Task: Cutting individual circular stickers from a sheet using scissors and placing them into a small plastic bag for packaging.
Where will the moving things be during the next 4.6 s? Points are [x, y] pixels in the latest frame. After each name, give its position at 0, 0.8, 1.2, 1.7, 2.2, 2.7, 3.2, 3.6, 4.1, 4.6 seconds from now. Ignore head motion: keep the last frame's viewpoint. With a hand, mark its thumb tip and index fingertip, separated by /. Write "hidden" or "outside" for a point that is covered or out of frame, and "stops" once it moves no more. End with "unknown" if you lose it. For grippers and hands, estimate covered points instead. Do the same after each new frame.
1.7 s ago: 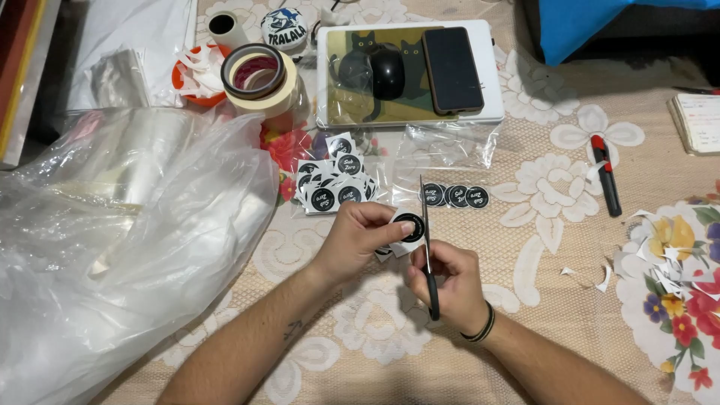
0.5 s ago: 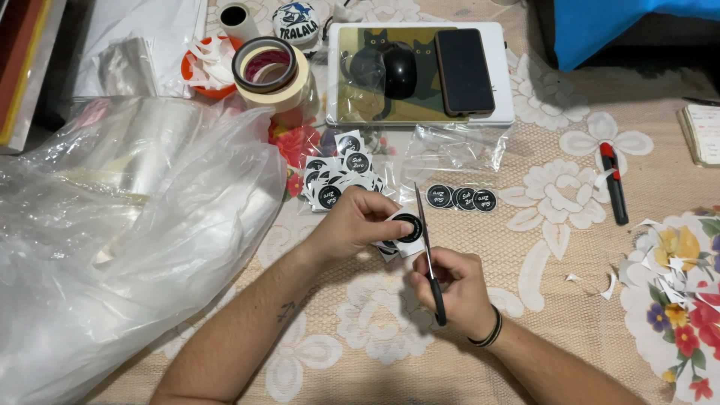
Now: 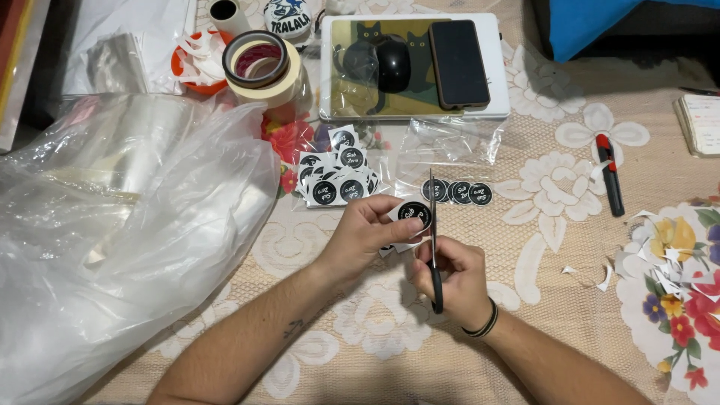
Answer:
black-handled scissors: [434, 252] [435, 262] [434, 259] [433, 259] [434, 258] [435, 256] [437, 259] [436, 257] [443, 246] [456, 214]
round black Sub Zero sticker with white backing: [414, 216] [418, 229] [417, 226] [416, 226] [416, 225] [417, 224] [418, 228] [416, 226] [421, 210] [424, 174]
left hand: [420, 225]/[421, 210] [427, 230]/[424, 231] [426, 227]/[423, 228] [429, 227]/[424, 228] [430, 226]/[425, 228] [429, 226]/[425, 222] [426, 232]/[422, 228] [421, 231]/[416, 227] [416, 220]/[417, 209] [440, 174]/[431, 206]
right hand: [409, 260]/[420, 266] [407, 268]/[420, 272] [408, 265]/[419, 271] [406, 266]/[419, 272] [407, 263]/[418, 269] [408, 262]/[419, 267] [412, 264]/[423, 268] [410, 264]/[421, 270] [413, 257]/[428, 262] [414, 231]/[433, 241]

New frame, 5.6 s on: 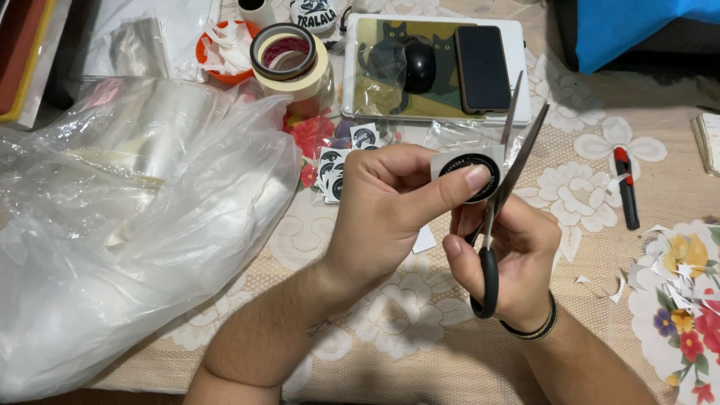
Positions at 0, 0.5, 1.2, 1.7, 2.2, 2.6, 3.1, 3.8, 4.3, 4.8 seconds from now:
black-handled scissors: [492, 218] [492, 217] [496, 223] [494, 226] [494, 229] [497, 235] [501, 245] [497, 231] [504, 210] [496, 211]
round black Sub Zero sticker with white backing: [469, 178] [466, 177] [461, 186] [461, 192] [455, 195] [450, 203] [445, 213] [456, 172] [475, 155] [471, 172]
left hand: [483, 172]/[471, 195] [484, 172]/[467, 213] [475, 188]/[474, 175] [472, 193]/[475, 173] [467, 200]/[458, 197] [467, 209]/[422, 214] [462, 221]/[467, 205] [479, 227]/[479, 180] [473, 172]/[477, 174] [468, 174]/[449, 198]
right hand: [447, 236]/[457, 234] [451, 237]/[470, 241] [456, 245]/[471, 243] [457, 247]/[476, 250] [459, 254]/[478, 258] [469, 266]/[487, 270] [479, 277]/[497, 281] [469, 260]/[483, 259] [463, 228]/[474, 227] [453, 233]/[471, 230]

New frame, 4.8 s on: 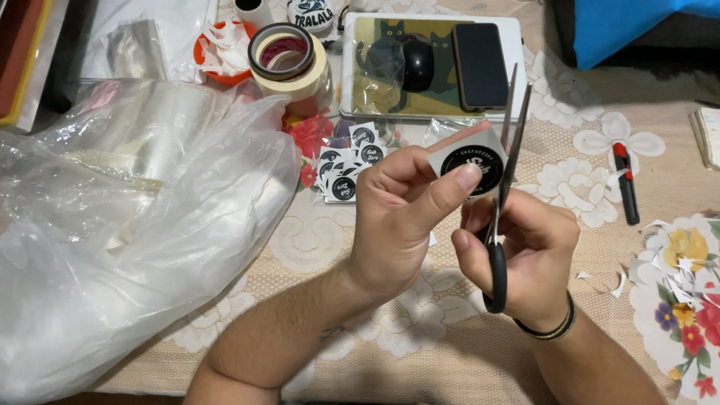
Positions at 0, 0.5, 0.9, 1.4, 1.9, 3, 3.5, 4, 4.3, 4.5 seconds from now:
black-handled scissors: [497, 209] [502, 209] [504, 212] [509, 211] [513, 211] [511, 222] [490, 202] [479, 210] [490, 206] [492, 207]
round black Sub Zero sticker with white backing: [471, 170] [477, 175] [476, 173] [475, 171] [473, 172] [464, 184] [464, 148] [457, 157] [469, 170] [471, 173]
left hand: [469, 172]/[450, 197] [476, 180]/[474, 186] [475, 178]/[471, 182] [476, 175]/[467, 185] [474, 176]/[462, 179] [473, 193]/[476, 176] [461, 160]/[466, 139] [462, 162]/[468, 152] [476, 176]/[471, 203] [474, 180]/[479, 174]
right hand: [455, 232]/[473, 229] [462, 230]/[477, 219] [465, 231]/[479, 225] [473, 235]/[486, 229] [482, 239]/[496, 242] [482, 254]/[495, 256] [451, 224]/[462, 225] [440, 229]/[453, 227] [446, 228]/[459, 222] [449, 227]/[462, 218]

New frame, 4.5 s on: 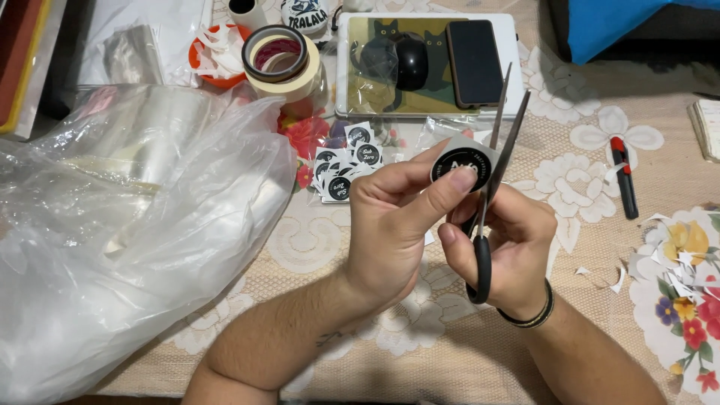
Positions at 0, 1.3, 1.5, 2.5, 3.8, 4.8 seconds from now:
black-handled scissors: [485, 204] [492, 203] [492, 205] [500, 212] [500, 228] [511, 217]
round black Sub Zero sticker with white backing: [461, 170] [459, 160] [457, 162] [463, 179] [448, 197] [478, 163]
left hand: [464, 176]/[469, 170] [463, 168]/[466, 151] [464, 168]/[465, 146] [471, 187]/[469, 178] [460, 208]/[447, 203] [480, 186]/[481, 171]
right hand: [442, 225]/[456, 215] [456, 225]/[471, 227] [456, 228]/[471, 229] [465, 235]/[479, 234] [480, 259]/[498, 265] [470, 238]/[487, 236]

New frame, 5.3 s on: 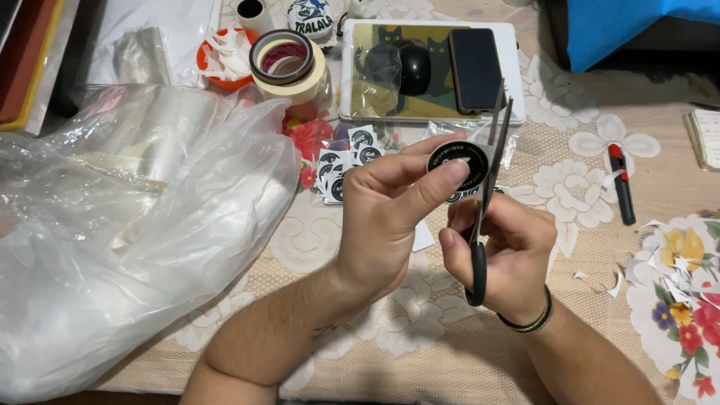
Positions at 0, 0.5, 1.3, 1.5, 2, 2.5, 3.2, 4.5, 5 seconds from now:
black-handled scissors: [481, 211] [488, 211] [487, 209] [487, 210] [487, 212] [492, 211] [488, 217] [485, 225] [486, 228]
round black Sub Zero sticker with white backing: [458, 165] [466, 173] [463, 169] [461, 170] [457, 167] [462, 177] [450, 179] [442, 198] [438, 199]
left hand: [457, 171]/[461, 163] [465, 176]/[468, 178] [466, 174]/[468, 177] [466, 175]/[464, 174] [463, 169]/[463, 162] [469, 183]/[469, 176] [460, 184]/[452, 183] [456, 206]/[449, 201] [454, 205]/[438, 204]
right hand: [443, 228]/[456, 228] [445, 232]/[455, 223] [447, 229]/[464, 232] [448, 230]/[463, 232] [451, 231]/[465, 233] [454, 233]/[464, 223] [456, 236]/[467, 236] [453, 252]/[469, 254] [461, 255]/[476, 256]

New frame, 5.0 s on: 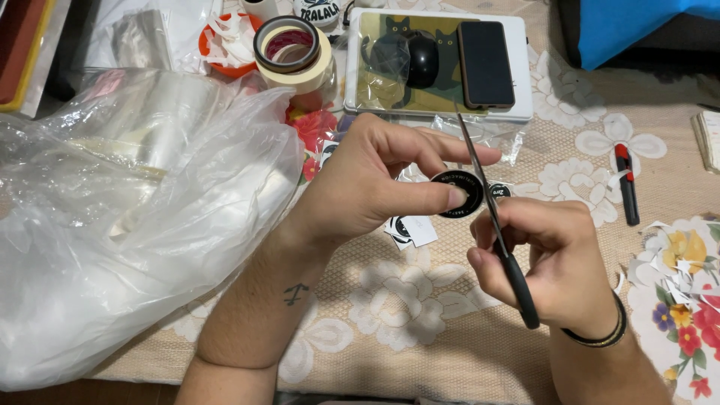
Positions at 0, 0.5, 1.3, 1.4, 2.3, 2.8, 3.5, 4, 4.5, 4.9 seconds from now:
black-handled scissors: [496, 225] [513, 216] [650, 222] [687, 228] [483, 257] [489, 258] stops
round black Sub Zero sticker with white backing: [456, 194] [456, 195] [554, 194] [552, 170] [454, 275] [454, 275] [454, 275] [454, 275] [454, 275] [431, 268]
left hand: [467, 200]/[451, 199] [465, 201]/[459, 195] [511, 227]/[533, 177] [507, 232]/[520, 151] [399, 247]/[452, 262] [413, 270]/[445, 274] [426, 271]/[441, 261] [408, 271]/[368, 183] [396, 251]/[398, 253] [432, 273]/[420, 282]
right hand: [470, 251]/[485, 253] [479, 246]/[493, 245] [572, 229]/[598, 229] [620, 228]/[641, 230] [493, 271]/[485, 264] [455, 292]/[455, 299] [466, 284]/[453, 287] [454, 291]/[451, 295] [452, 289]/[446, 289] [438, 281]/[432, 286]

